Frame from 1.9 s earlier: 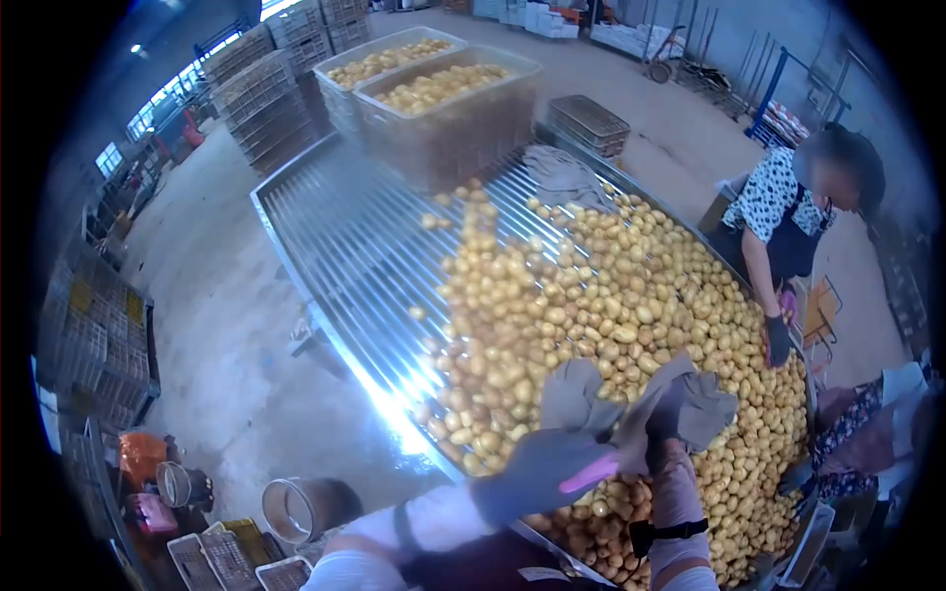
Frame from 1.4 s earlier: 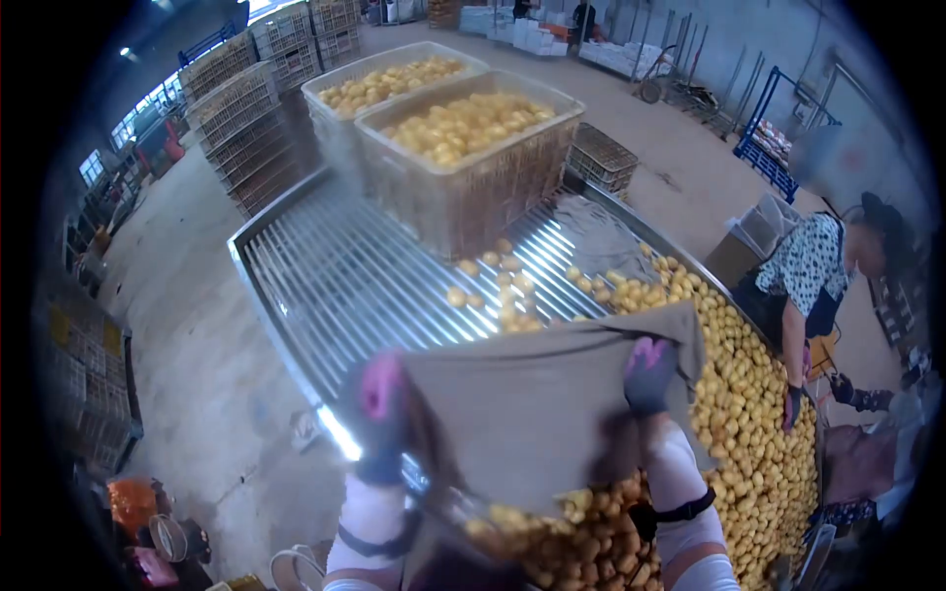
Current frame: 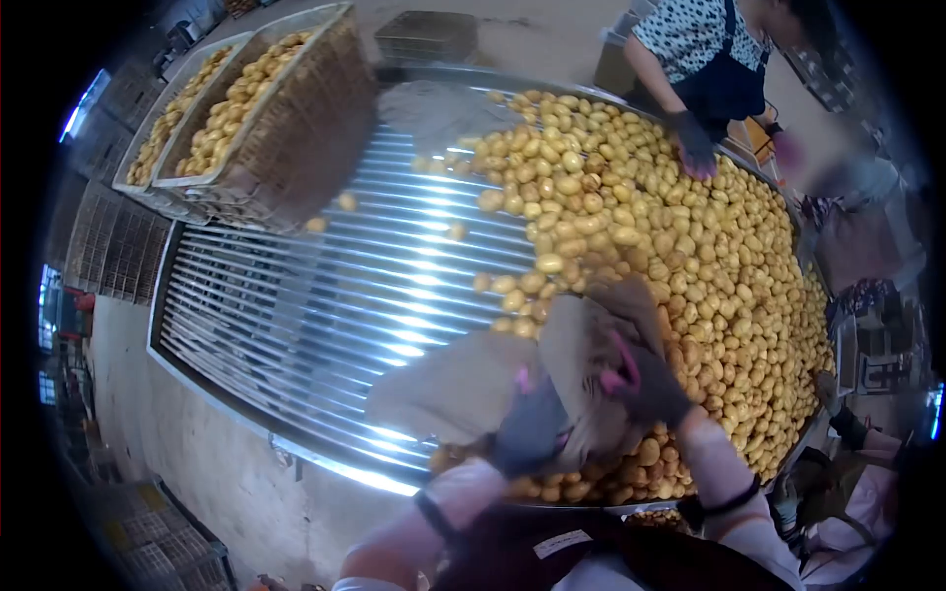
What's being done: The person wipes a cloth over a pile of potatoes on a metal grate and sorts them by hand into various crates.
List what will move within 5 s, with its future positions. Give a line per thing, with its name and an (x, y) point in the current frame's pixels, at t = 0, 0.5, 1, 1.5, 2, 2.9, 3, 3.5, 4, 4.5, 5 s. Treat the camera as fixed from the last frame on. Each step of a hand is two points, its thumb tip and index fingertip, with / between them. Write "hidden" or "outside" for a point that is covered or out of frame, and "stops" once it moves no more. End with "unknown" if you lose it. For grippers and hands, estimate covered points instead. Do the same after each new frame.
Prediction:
grey cloth: (525, 377) (587, 292) (588, 328) (581, 320) (576, 410) (593, 373) (494, 355) (358, 385) (349, 389) stops
left hand: (563, 428)/(562, 391) (590, 301)/(570, 266) (572, 364)/(567, 345) (558, 349)/(555, 334) (549, 464)/(558, 422) (519, 425)/(515, 389) (426, 429)/(405, 387) (321, 412)/(319, 400) (480, 301)/(468, 275) (527, 299)/(522, 285) (549, 382)/(581, 368)
right hand: (603, 380)/(609, 332) (629, 272)/(645, 238) (621, 331)/(632, 293) (637, 343)/(653, 317) (637, 469)/(649, 431) (663, 431)/(683, 401) (679, 429)/(700, 402) (644, 370)/(652, 347) (632, 372)/(630, 358) (575, 340)/(574, 316) (646, 410)/(628, 383)

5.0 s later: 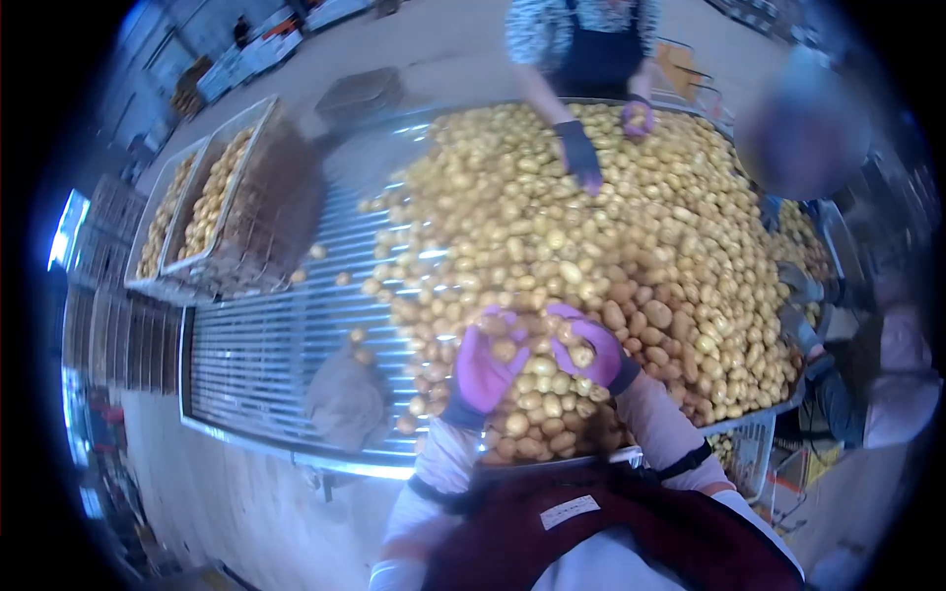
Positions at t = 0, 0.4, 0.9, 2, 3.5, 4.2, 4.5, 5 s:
handful of potatoes: (540, 340) (695, 430) (760, 490) hidden hidden hidden hidden hidden
handful of potatoes: hidden hidden hidden hidden (701, 341) (735, 553) hidden hidden
left hand: (469, 326)/(500, 311) (710, 401)/(718, 409) (777, 460)/(775, 458) (658, 414)/(666, 387) (684, 364)/(675, 339) (652, 376)/(653, 357) (658, 372)/(655, 351) (649, 359)/(642, 335)
right hand: (569, 330)/(549, 314) (706, 428)/(694, 405) (773, 493)/(768, 476) (709, 395)/(713, 376) (706, 328)/(701, 311) (749, 549)/(748, 536) (748, 431)/(758, 423) (695, 347)/(687, 334)

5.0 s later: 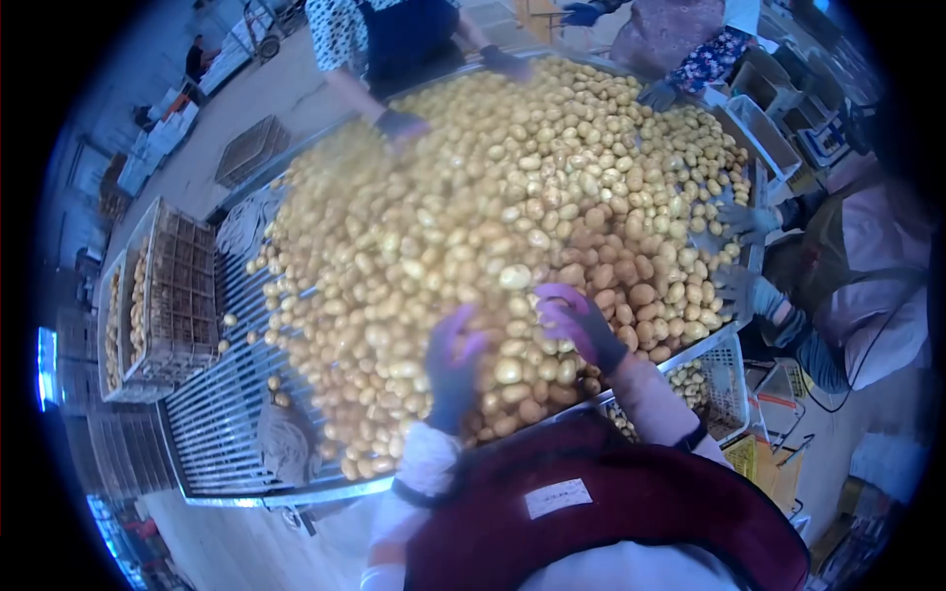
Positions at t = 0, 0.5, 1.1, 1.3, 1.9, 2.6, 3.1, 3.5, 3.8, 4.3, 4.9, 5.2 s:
handful of potatoes: hidden (427, 383) (444, 379) (450, 378) (469, 374) (717, 494) hidden hidden hidden hidden hidden hidden
left hand: (485, 338)/(475, 314) (452, 377)/(442, 354) (505, 402)/(493, 365) (505, 393)/(497, 358) (489, 376)/(479, 342) (731, 479)/(727, 468) (577, 361)/(578, 323) (531, 368)/(521, 334) (532, 363)/(527, 328) (541, 277)/(536, 251) (555, 270)/(543, 253) (551, 280)/(542, 254)
right hand: (548, 308)/(539, 295) (712, 395)/(719, 394) (456, 335)/(435, 316) (446, 337)/(427, 327) (483, 324)/(473, 305) (731, 492)/(725, 479) (700, 436)/(711, 427) (616, 275)/(623, 258) (637, 197)/(643, 199) (622, 231)/(631, 209) (565, 258)/(566, 247) (566, 283)/(567, 256)

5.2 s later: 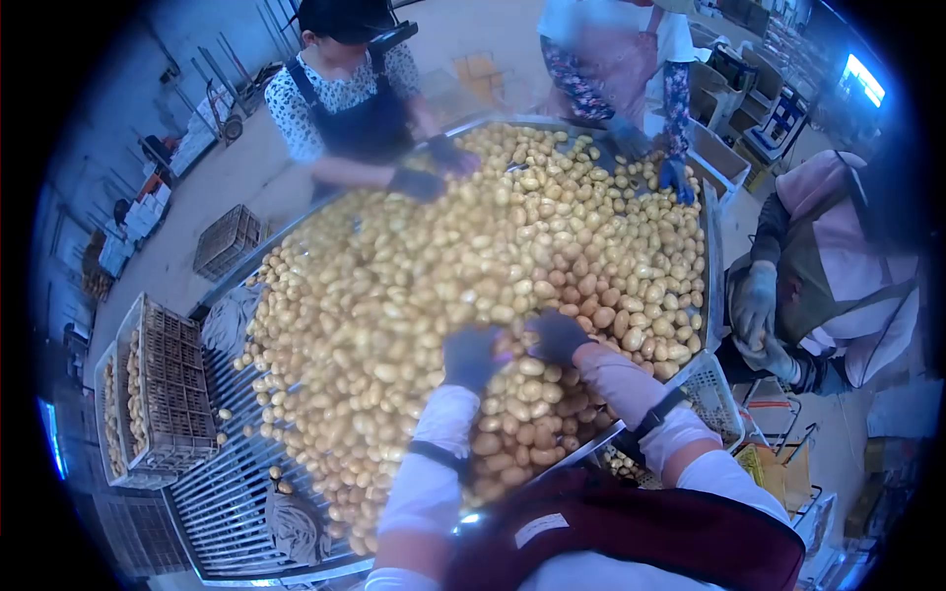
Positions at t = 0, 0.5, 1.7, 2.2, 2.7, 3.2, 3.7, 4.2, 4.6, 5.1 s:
handful of potatoes: (517, 343) (583, 374) (729, 503) hidden hidden hidden hidden hidden hidden hidden
handful of potatoes: hidden hidden hidden hidden hidden hidden (506, 349) (604, 402) (708, 457) (722, 486)
left hand: (512, 355)/(501, 333) (519, 352)/(505, 335) (601, 432)/(609, 388) (492, 354)/(488, 346) (469, 388)/(465, 372) (470, 387)/(465, 370) (437, 387)/(419, 367) (504, 401)/(504, 356) (508, 362)/(502, 337) (478, 401)/(468, 393)
right hand: (530, 352)/(528, 326) (601, 353)/(576, 346) (749, 498)/(743, 483) (584, 382)/(596, 351) (570, 249)/(573, 228) (511, 334)/(512, 315) (503, 361)/(498, 337) (629, 371)/(609, 381) (728, 441)/(711, 439) (737, 468)/(736, 465)

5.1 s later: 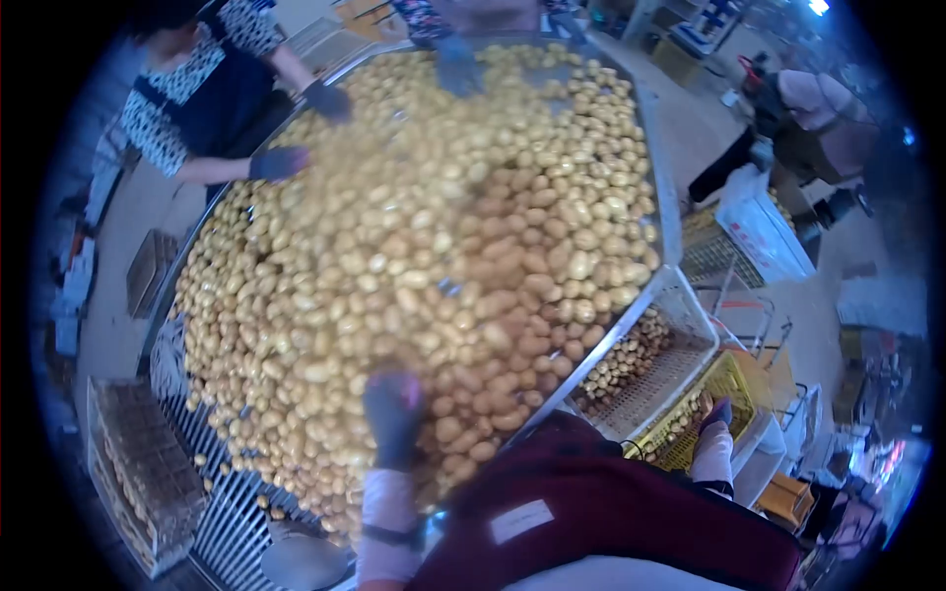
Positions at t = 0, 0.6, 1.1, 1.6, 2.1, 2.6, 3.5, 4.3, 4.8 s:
handful of potatoes: hidden hidden hidden hidden hidden hidden (409, 299) (391, 376) (690, 377)
left hand: (417, 383)/(404, 377) (407, 403)/(398, 387) (408, 402)/(393, 385) (392, 386)/(373, 369) (408, 347)/(389, 331) (406, 381)/(385, 374) (406, 300)/(395, 278) (372, 409)/(375, 372) (501, 406)/(483, 366)
right hand: (719, 383)/(717, 379) (478, 221)/(473, 208) (462, 300)/(453, 288) (657, 301)/(665, 289) (587, 329)/(601, 305) (445, 267)/(447, 260) (412, 303)/(415, 297) (410, 361)/(401, 342) (710, 365)/(698, 366)

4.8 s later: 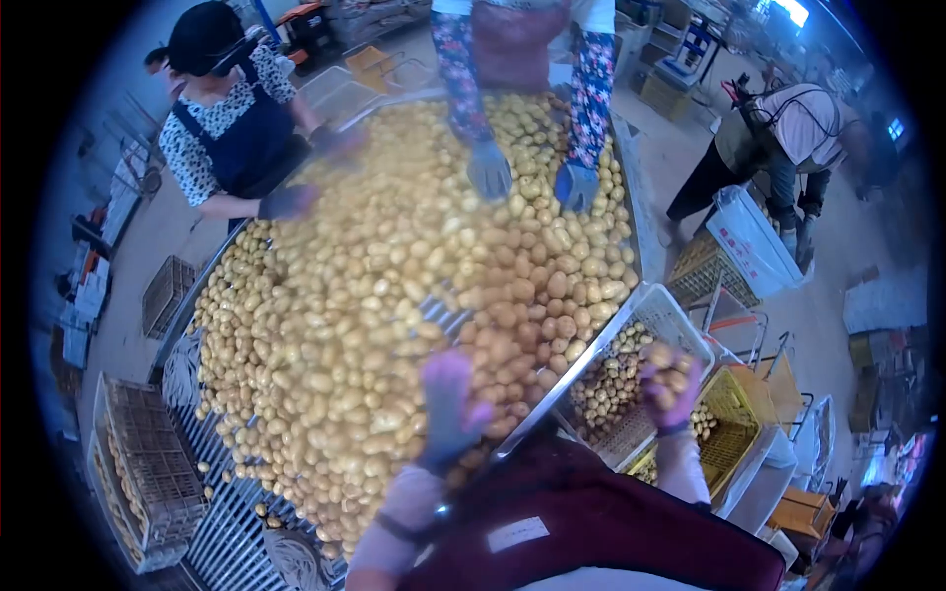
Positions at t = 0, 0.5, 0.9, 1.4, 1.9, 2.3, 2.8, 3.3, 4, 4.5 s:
handful of potatoes: hidden hidden hidden (526, 322) (612, 356) hidden hidden hidden hidden hidden
left hand: (483, 404)/(465, 365) (449, 397)/(437, 364) (443, 372)/(429, 344) (446, 337)/(427, 311) (436, 377)/(418, 346) (389, 433)/(362, 406) (445, 440)/(421, 412) (448, 388)/(433, 362) (369, 308)/(355, 297) (396, 351)/(382, 337)
right hand: (686, 362)/(672, 363) (548, 349)/(548, 324) (514, 270)/(517, 264) (531, 336)/(533, 317) (608, 366)/(599, 351) (721, 419)/(732, 420) (454, 356)/(449, 334) (424, 284)/(415, 273) (365, 268)/(360, 261) (397, 320)/(385, 304)

